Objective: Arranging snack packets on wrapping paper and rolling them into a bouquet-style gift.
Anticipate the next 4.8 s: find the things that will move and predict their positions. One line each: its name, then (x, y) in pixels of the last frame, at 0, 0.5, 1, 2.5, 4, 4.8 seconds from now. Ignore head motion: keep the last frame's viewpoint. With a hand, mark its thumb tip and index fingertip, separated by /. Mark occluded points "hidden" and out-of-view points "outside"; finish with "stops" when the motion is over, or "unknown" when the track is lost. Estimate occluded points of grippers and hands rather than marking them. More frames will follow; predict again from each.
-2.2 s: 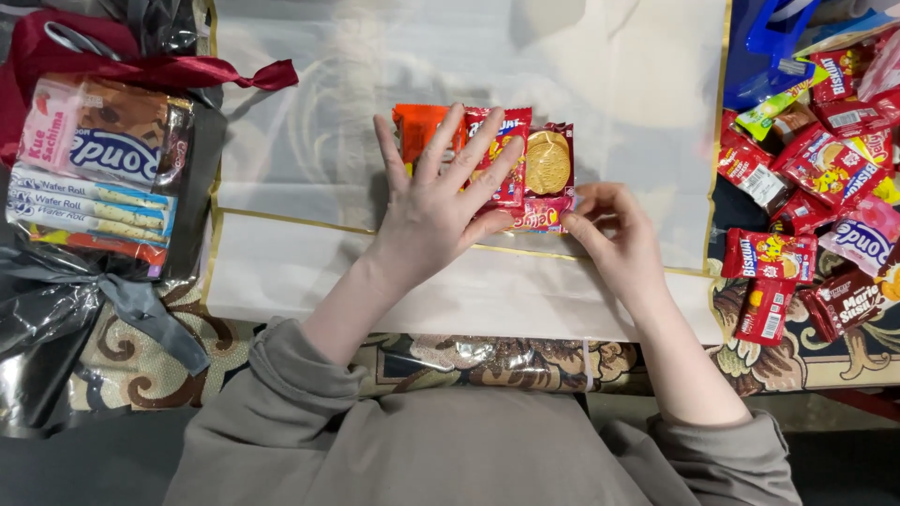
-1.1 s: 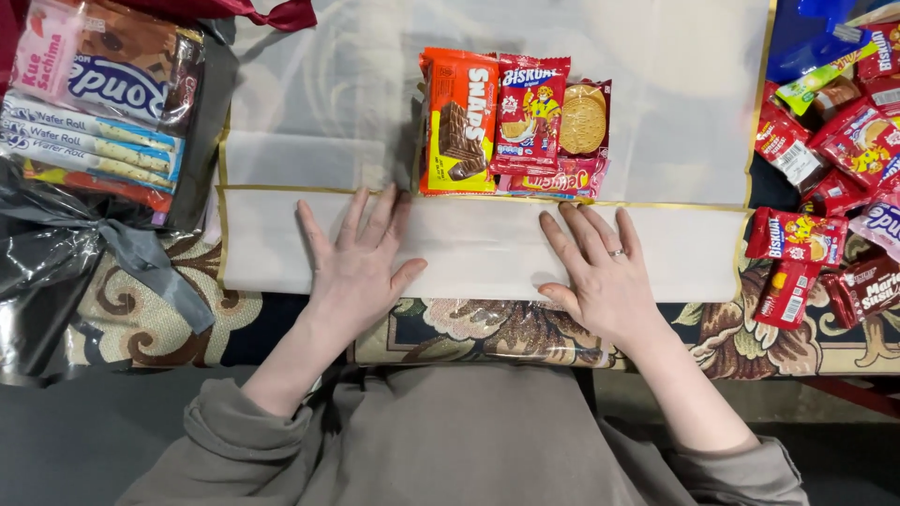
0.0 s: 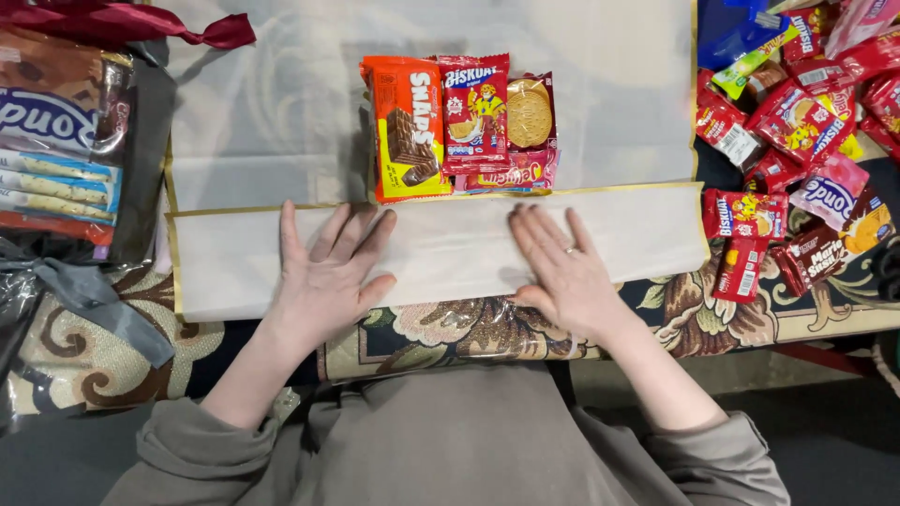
white gold-edged wrapping paper: (436, 141) (442, 145) (442, 148) (431, 115) stops
left hand: (392, 279)/(392, 221) (396, 281)/(395, 221) (398, 316)/(378, 226) (394, 290)/(394, 223) stops
right hand: (516, 296)/(510, 222) (543, 295)/(542, 239) (515, 296)/(507, 256) outside/(780, 4) (593, 195)/(571, 191) (552, 202)/(563, 201)

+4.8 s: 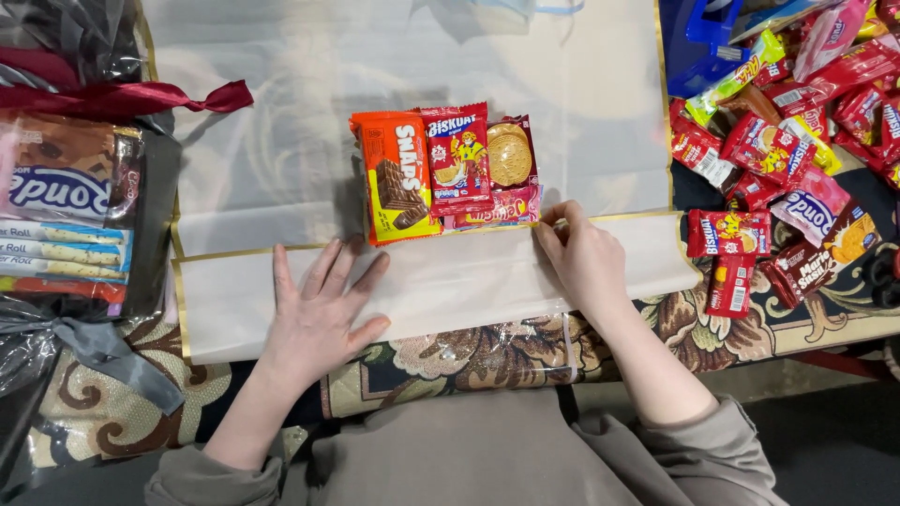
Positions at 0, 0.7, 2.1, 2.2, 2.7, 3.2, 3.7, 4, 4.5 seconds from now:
white gold-edged wrapping paper: (419, 162) (417, 155) (406, 152) (407, 152) (426, 147) (437, 172) (427, 171) stops
left hand: (388, 322)/(385, 262) (384, 315)/(351, 265) (380, 313)/(349, 264) (377, 313)/(350, 262) (348, 299)/(345, 257) (335, 297)/(338, 255) (326, 295)/(330, 248) (328, 290)/(333, 245) (329, 283)/(341, 238)
right hand: (538, 230)/(549, 227) (723, 81)/(722, 70) (719, 77)/(713, 87) (713, 87)/(708, 95) (751, 92)/(746, 99) (375, 308)/(356, 273) (366, 289)/(345, 258) stops

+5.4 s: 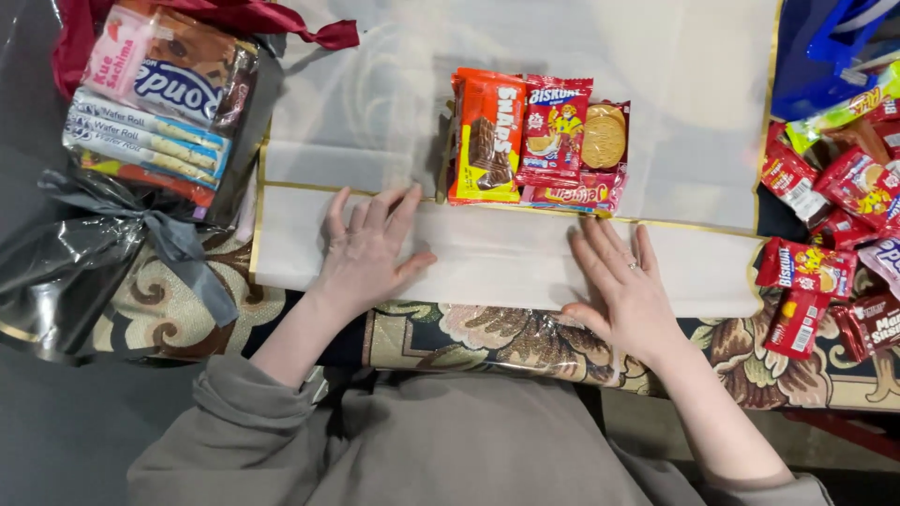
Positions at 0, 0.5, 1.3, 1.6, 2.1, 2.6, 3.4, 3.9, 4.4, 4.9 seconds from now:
white gold-edged wrapping paper: (517, 148) (519, 147) (520, 148) (515, 138) (518, 130) (514, 124) (524, 110) stops
left hand: (439, 259)/(415, 187) (417, 302)/(415, 254) (421, 292)/(418, 255) (413, 247)/(412, 231) (423, 222)/(421, 220) (427, 231)/(429, 221) (464, 215)/(472, 210) (472, 205)/(473, 211) (493, 207)/(484, 205) (497, 205)/(482, 200)
right hand: (559, 311)/(573, 234) (573, 321)/(583, 262) (595, 300)/(599, 268) (609, 247)/(621, 229) (607, 225)/(627, 218) (574, 250)/(578, 233) (602, 211)/(603, 204) (584, 209)/(582, 204) (578, 207)/(580, 196) (518, 197)/(513, 186)

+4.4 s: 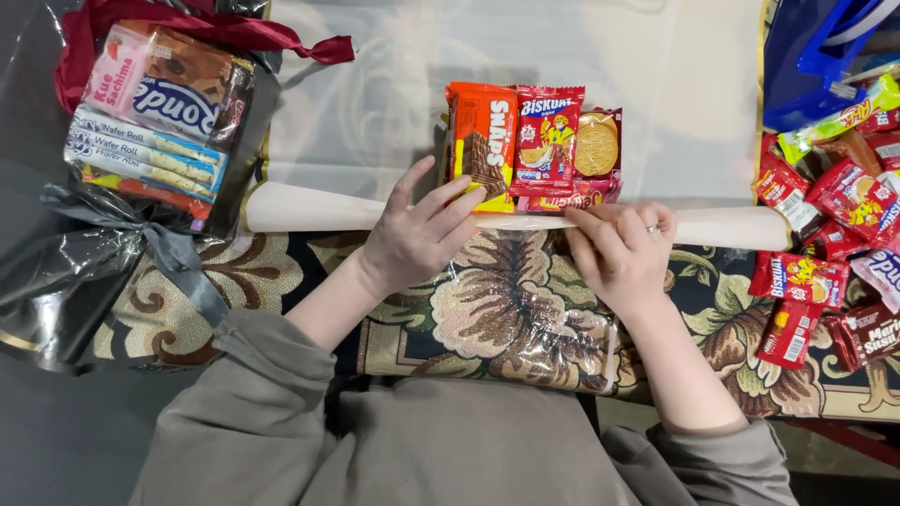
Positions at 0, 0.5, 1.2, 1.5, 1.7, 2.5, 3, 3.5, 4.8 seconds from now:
white gold-edged wrapping paper: (516, 122) (509, 123) (515, 116) (515, 116) (518, 114) (513, 110) (515, 110) (520, 104) (515, 91)
left hand: (483, 221)/(475, 219) (487, 220)/(472, 215) (487, 211)/(478, 210) (488, 210)/(479, 211) (487, 209)/(480, 211) (486, 207)/(482, 209) (489, 205)/(484, 207) (490, 208)/(485, 208) (480, 203)/(490, 203)
right hand: (568, 221)/(569, 210) (508, 211)/(502, 201) (610, 219)/(619, 203) (613, 209)/(619, 209) (614, 210)/(619, 204) (565, 207)/(569, 173) (520, 230)/(521, 199) (498, 202)/(498, 209) (688, 128)/(677, 128)

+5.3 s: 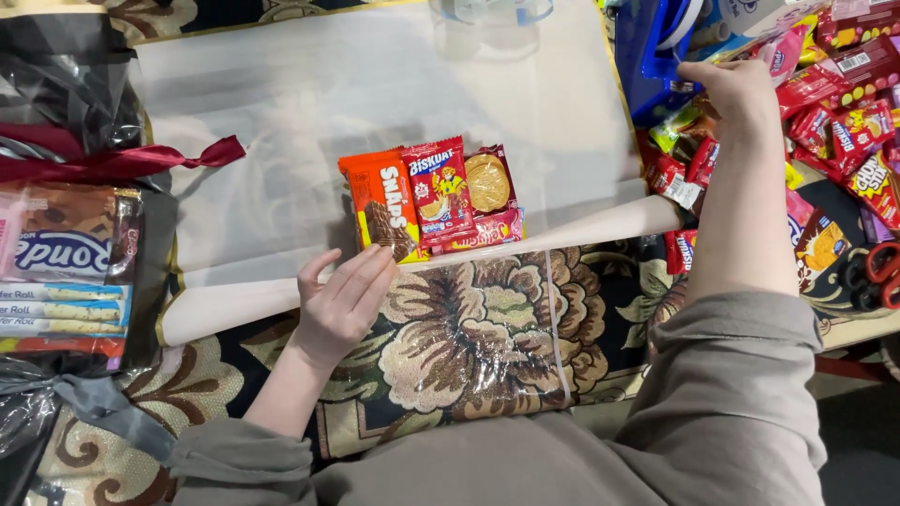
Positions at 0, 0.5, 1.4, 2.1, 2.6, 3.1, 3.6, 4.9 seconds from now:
white gold-edged wrapping paper: (394, 155) (392, 157) (392, 149) (391, 177) (388, 180) (391, 177) (388, 178) (405, 165)
left hand: (392, 261)/(398, 266) (390, 260)/(394, 265) (389, 261)/(393, 264) (389, 262)/(395, 261) (390, 263)/(396, 261) (389, 264)/(395, 262) (388, 264)/(394, 262) (454, 249)/(457, 250)
right hand: (679, 66)/(693, 87) (684, 100)/(686, 105) (679, 118)/(679, 121) (434, 273)/(411, 267) (416, 273)/(400, 262) (418, 260)/(414, 257) (416, 255)/(403, 256) (514, 239)/(518, 230)

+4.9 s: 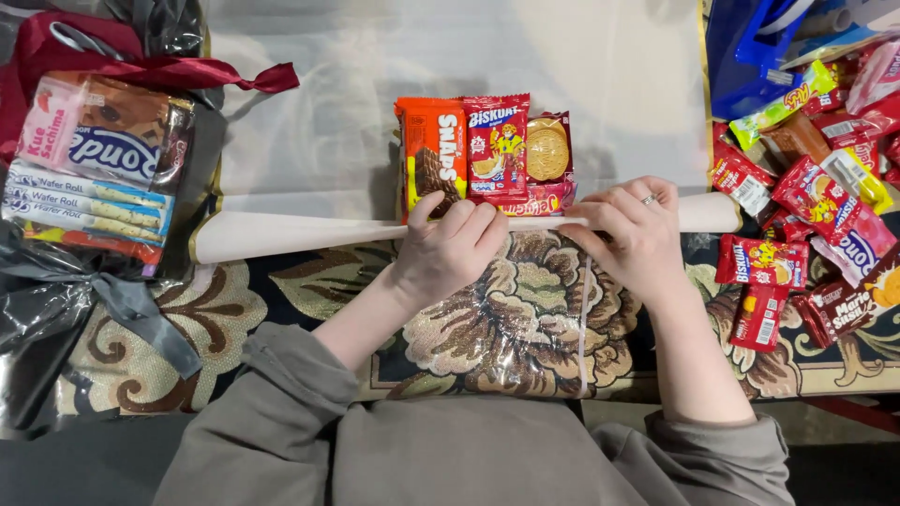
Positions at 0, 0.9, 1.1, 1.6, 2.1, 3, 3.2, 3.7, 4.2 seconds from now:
left hand: (497, 216)/(500, 219) (540, 211)/(540, 207) (539, 206)/(542, 204) (539, 201)/(541, 204) (535, 201)/(540, 206) (534, 205)/(538, 206) (531, 210)/(539, 206) (534, 210)/(542, 200) (540, 220)/(558, 199)
right hand: (562, 216)/(568, 208) (801, 64)/(788, 61) (784, 64)/(779, 69) (791, 93)/(793, 116) (760, 102)/(759, 112) (715, 135)/(718, 136) (590, 227)/(579, 220) (557, 237)/(543, 227) (571, 222)/(548, 220)

